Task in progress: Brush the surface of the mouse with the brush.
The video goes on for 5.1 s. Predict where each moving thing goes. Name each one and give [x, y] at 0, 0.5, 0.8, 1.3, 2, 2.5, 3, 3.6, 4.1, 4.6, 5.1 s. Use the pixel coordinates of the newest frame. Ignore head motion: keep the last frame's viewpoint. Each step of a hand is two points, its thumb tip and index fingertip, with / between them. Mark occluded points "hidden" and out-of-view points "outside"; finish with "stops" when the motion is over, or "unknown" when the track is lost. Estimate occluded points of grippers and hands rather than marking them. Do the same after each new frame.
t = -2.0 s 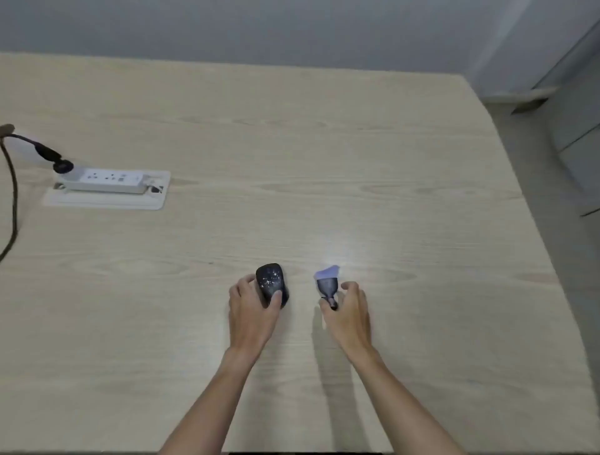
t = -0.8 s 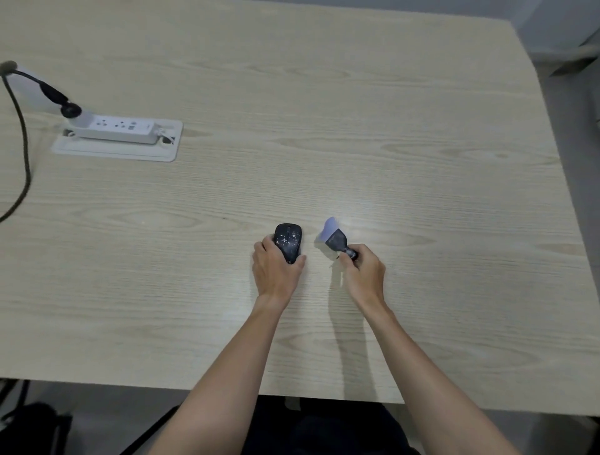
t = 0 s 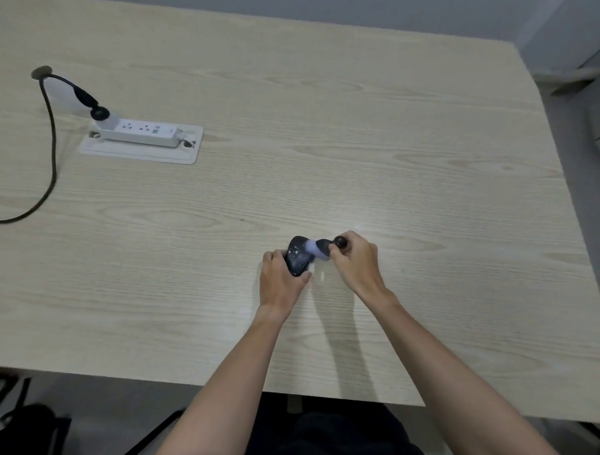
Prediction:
black wireless mouse: [298, 256] [295, 262] [294, 262] [292, 260] [289, 261] [290, 262] [289, 263] [290, 260] [287, 255] [283, 252] [287, 255]
small black brush with purple bristles: [325, 247] [317, 252] [308, 252] [296, 262] [312, 247] [318, 241] [319, 245] [321, 251] [305, 254] [317, 236] [307, 253]
left hand: [310, 273]/[291, 256] [305, 279]/[288, 258] [305, 279]/[284, 262] [302, 280]/[283, 260] [295, 282]/[278, 257] [291, 282]/[280, 254] [290, 283]/[282, 253] [293, 281]/[280, 256] [296, 271]/[285, 262] [289, 259]/[279, 272] [297, 268]/[280, 263]
right hand: [335, 245]/[337, 251] [327, 249]/[332, 257] [315, 249]/[322, 257] [307, 259]/[318, 265] [318, 244]/[322, 252] [327, 239]/[331, 248] [327, 243]/[335, 253] [329, 251]/[335, 262] [314, 252]/[322, 259] [326, 238]/[331, 243] [317, 251]/[322, 259]

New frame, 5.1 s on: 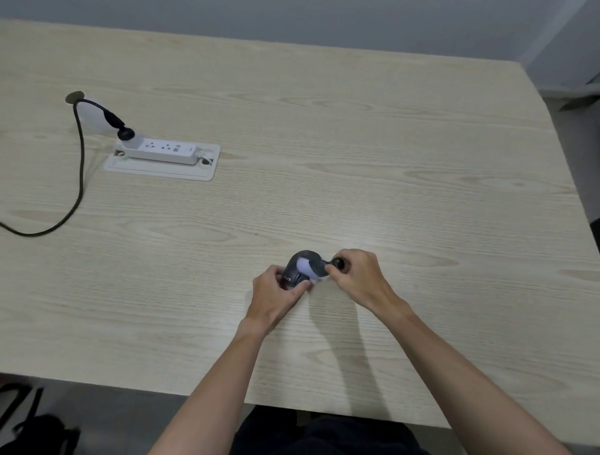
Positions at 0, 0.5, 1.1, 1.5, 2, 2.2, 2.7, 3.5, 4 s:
small black brush with purple bristles: [321, 267] [326, 262] [317, 268] [329, 264] [323, 271] [332, 260] [333, 254] [321, 253] [329, 256]
left hand: [310, 282]/[293, 277] [309, 294]/[291, 277] [285, 293]/[290, 260] [279, 278]/[272, 262] [289, 261]/[279, 254] [289, 259]/[284, 252] [291, 262]/[296, 250] [317, 286]/[293, 272] [312, 293]/[297, 270]
right hand: [331, 266]/[336, 273] [333, 259]/[338, 265] [327, 262]/[335, 272] [337, 260]/[345, 270] [332, 267]/[341, 275] [339, 259]/[348, 267] [339, 255]/[346, 262] [327, 246]/[338, 256] [335, 250]/[348, 261]

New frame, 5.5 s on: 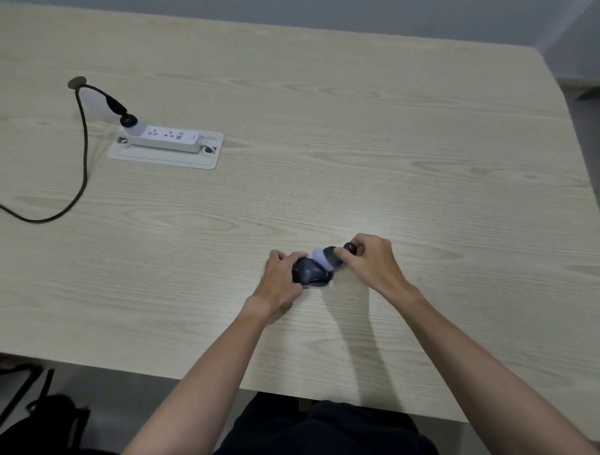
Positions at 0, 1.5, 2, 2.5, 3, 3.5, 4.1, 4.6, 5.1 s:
small black brush with purple bristles: [334, 255] [335, 254] [339, 243] [333, 256] [338, 248] [319, 247] [339, 240] [338, 251] [348, 260]
left hand: [292, 286]/[304, 255] [316, 271]/[297, 250] [333, 280]/[300, 249] [315, 288]/[301, 259] [311, 290]/[302, 265] [312, 289]/[302, 265] [310, 290]/[302, 264] [308, 290]/[301, 264] [313, 288]/[299, 259]
right hand: [338, 249]/[353, 260] [340, 247]/[355, 259] [343, 238]/[356, 247] [338, 247]/[353, 258] [340, 242]/[354, 250] [321, 240]/[333, 246] [338, 234]/[351, 240] [344, 245]/[356, 257] [348, 256]/[361, 269]

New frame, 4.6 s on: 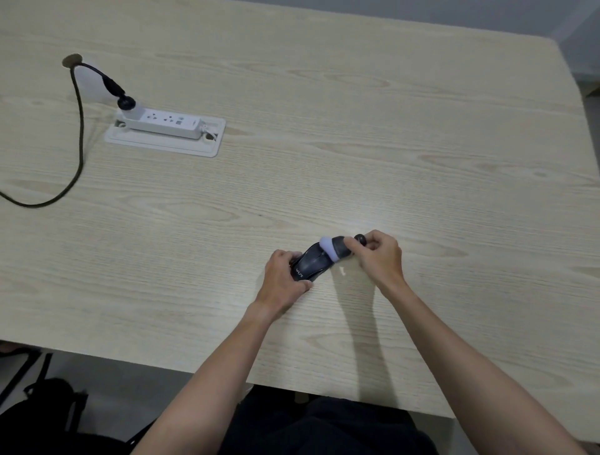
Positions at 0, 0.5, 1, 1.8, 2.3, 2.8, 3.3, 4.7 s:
small black brush with purple bristles: [341, 246] [352, 255] [336, 259] [336, 246] [337, 248] [336, 255] [343, 243] [333, 233]
left hand: [310, 285]/[303, 258] [314, 282]/[300, 252] [317, 279]/[301, 258] [314, 262]/[307, 265] [320, 272]/[303, 262] [309, 284]/[301, 262] [291, 278]/[299, 246] [316, 273]/[287, 240]
right hand: [348, 240]/[360, 252] [352, 251]/[365, 265] [340, 257]/[354, 265] [339, 243]/[351, 251] [341, 246]/[354, 253] [339, 246]/[353, 255] [344, 237]/[356, 243] [336, 228]/[348, 237]

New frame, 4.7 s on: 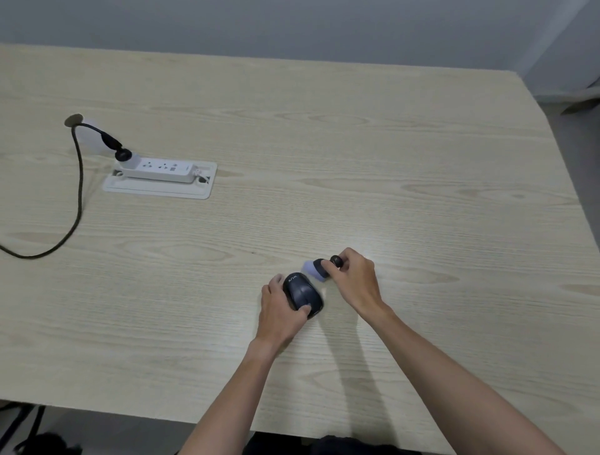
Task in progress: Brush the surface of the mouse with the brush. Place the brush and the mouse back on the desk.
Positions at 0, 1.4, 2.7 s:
small black brush with purple bristles: [322, 267] [328, 282] [353, 289]
left hand: [309, 308]/[279, 276] [307, 316]/[296, 285] [318, 299]/[308, 270]
right hand: [325, 262]/[337, 270] [332, 276]/[345, 287] [362, 288]/[367, 299]

